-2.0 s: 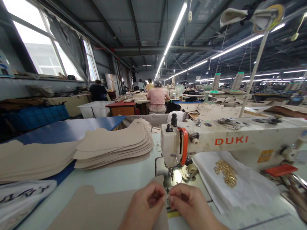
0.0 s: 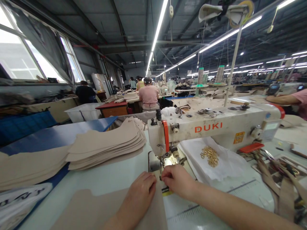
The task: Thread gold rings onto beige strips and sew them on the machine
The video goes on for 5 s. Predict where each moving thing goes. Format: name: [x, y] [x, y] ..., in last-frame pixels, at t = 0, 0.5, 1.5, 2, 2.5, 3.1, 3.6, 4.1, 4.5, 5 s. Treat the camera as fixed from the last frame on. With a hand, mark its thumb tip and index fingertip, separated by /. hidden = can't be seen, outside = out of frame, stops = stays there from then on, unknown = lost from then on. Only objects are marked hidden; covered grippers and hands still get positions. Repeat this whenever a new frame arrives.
beige fabric panel: [112, 210] [114, 207] [114, 203] [113, 204] [114, 204] [113, 204] [112, 203] [125, 186] [127, 182] [127, 183]
left hand: [152, 182]/[157, 187] [152, 182]/[158, 186] [155, 179]/[161, 185] [155, 180]/[159, 186] [155, 179]/[160, 185] [155, 184]/[160, 186] [154, 184]/[161, 185] [161, 169]/[167, 171] [160, 167]/[166, 168] [160, 167]/[166, 167]
right hand: [166, 180]/[163, 185] [163, 211]/[164, 207] [158, 210]/[161, 208] [160, 211]/[161, 207] [157, 207]/[159, 207] [159, 199]/[158, 192] [158, 198]/[159, 193] [165, 182]/[164, 178] [166, 178]/[164, 175] [165, 179]/[165, 175]

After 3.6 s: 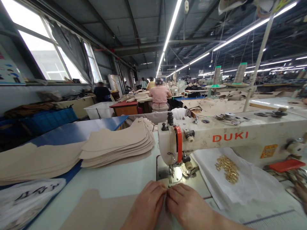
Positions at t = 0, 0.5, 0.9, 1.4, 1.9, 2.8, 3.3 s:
beige fabric panel: [118, 211] [131, 193] [133, 190] [133, 190] [131, 193] [132, 188] [133, 192]
left hand: [163, 194]/[171, 196] [170, 177]/[177, 180] [169, 175]/[176, 177] [169, 174]/[175, 175] [168, 185]/[176, 179] [168, 179]/[174, 175] [169, 178]/[174, 173]
right hand: [166, 210]/[167, 205] [174, 191]/[173, 187] [176, 188]/[173, 184] [174, 188]/[174, 184] [174, 194]/[175, 192] [174, 191]/[173, 189] [174, 189]/[173, 189]

